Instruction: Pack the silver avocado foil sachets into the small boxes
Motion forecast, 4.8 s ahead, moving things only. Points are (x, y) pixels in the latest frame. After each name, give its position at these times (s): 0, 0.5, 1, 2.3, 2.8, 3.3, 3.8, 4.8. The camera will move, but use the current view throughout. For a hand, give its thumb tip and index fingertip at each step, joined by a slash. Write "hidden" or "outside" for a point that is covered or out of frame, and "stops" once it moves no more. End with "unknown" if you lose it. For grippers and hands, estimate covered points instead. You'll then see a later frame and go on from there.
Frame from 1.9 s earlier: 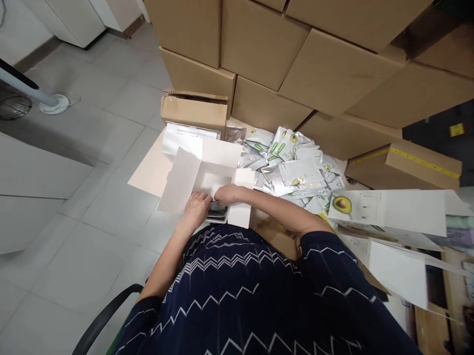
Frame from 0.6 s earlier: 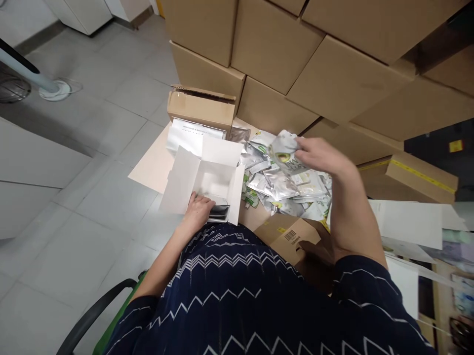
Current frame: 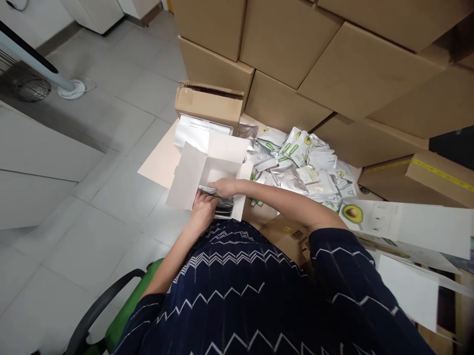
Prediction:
silver avocado sachet: (210, 190) (218, 194) (218, 193) (222, 194) (222, 194) hidden hidden hidden
silver avocado sachet: hidden hidden hidden (288, 164) (217, 179) (217, 189) (217, 192) (221, 189)
left hand: (215, 203)/(221, 203) (214, 201)/(217, 192) (215, 199)/(219, 199) (215, 200)/(222, 199) (214, 200)/(222, 198) (215, 199)/(217, 195) stops
right hand: (218, 193)/(214, 194) (224, 194)/(224, 193) (224, 198)/(227, 200) (295, 163)/(292, 161) (224, 179)/(222, 179) (217, 191)/(221, 190) (221, 192)/(223, 193) (255, 169)/(266, 171)

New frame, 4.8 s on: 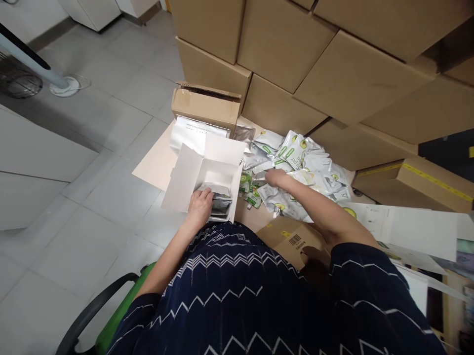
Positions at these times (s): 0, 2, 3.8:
silver avocado sachet: (263, 176) (214, 186) (219, 183)
right hand: (252, 172)/(262, 174) (222, 185)/(221, 189) (316, 125)/(317, 129)

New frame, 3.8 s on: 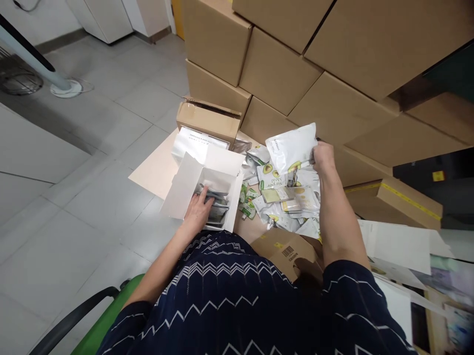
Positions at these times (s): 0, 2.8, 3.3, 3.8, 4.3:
silver avocado sachet: (291, 148) (213, 186) stops
silver avocado sachet: hidden (274, 176) (271, 177) (272, 164) (274, 142)
right hand: (308, 145)/(309, 148) (218, 189)/(218, 192) (270, 167)/(284, 163) unknown

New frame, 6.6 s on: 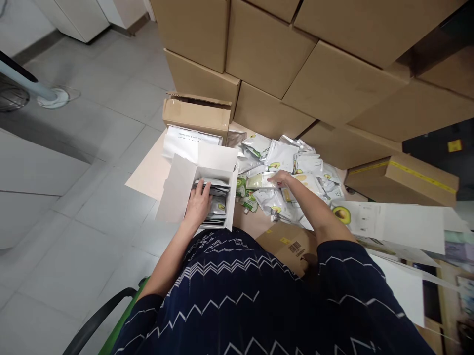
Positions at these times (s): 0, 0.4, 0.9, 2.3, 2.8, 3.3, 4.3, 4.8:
pale green label sachet: (261, 181) (267, 159) (209, 186) (212, 182) hidden hidden hidden hidden
small green spout pouch: (241, 187) (241, 187) hidden (241, 178) (247, 160) (212, 162) (211, 176) (214, 176)
right hand: (267, 182)/(271, 181) (273, 153)/(270, 152) (210, 186)/(211, 189) (240, 192)/(232, 185) (258, 157)/(251, 156) (227, 157)/(216, 158) (209, 173)/(209, 174) (263, 160)/(281, 150)

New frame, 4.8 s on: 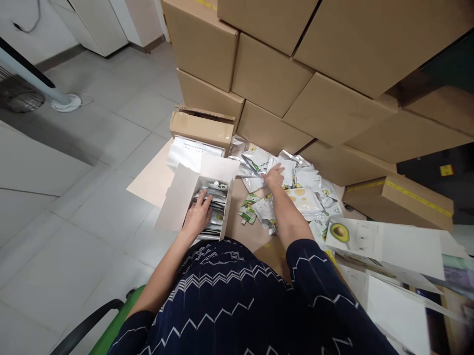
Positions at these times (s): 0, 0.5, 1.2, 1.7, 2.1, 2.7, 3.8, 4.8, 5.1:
white avocado-print box: (207, 205) (207, 205) (207, 205) (207, 205) (207, 205) (207, 205) (207, 205) (187, 218) (182, 219)
silver Super Meal sachet: (281, 170) (283, 154) (185, 168) (205, 179) (199, 167) (209, 190) (210, 189) hidden hidden
left hand: (209, 208)/(212, 197) (209, 208)/(211, 197) (207, 209)/(207, 191) (211, 209)/(206, 189) (229, 223)/(232, 214) (228, 223)/(232, 214) (195, 226)/(198, 221) (153, 206)/(150, 218) (139, 210)/(140, 201)
right hand: (264, 173)/(281, 164) (286, 161)/(289, 157) (196, 184)/(187, 179) (222, 186)/(220, 185) (226, 164)/(225, 168) (207, 183)/(205, 185) (215, 189)/(221, 189) (217, 205)/(217, 198) (219, 214)/(207, 198)

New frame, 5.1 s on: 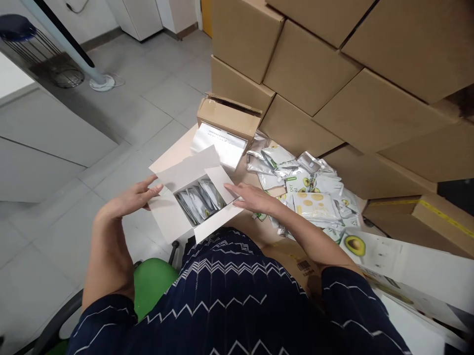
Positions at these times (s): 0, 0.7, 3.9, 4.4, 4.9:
white avocado-print box: (200, 201) (204, 196) (227, 120) stops
open brown cardboard box: (296, 264) (296, 264) (303, 305) (290, 293) (301, 293)
left hand: (164, 185)/(163, 178) (195, 201)/(157, 183) (250, 189)/(249, 185) (278, 287)/(288, 273) outside/(309, 352)
right hand: (235, 202)/(225, 185) (236, 219)/(223, 199) (350, 301)/(352, 281) (300, 265)/(299, 262) (307, 255)/(299, 237)

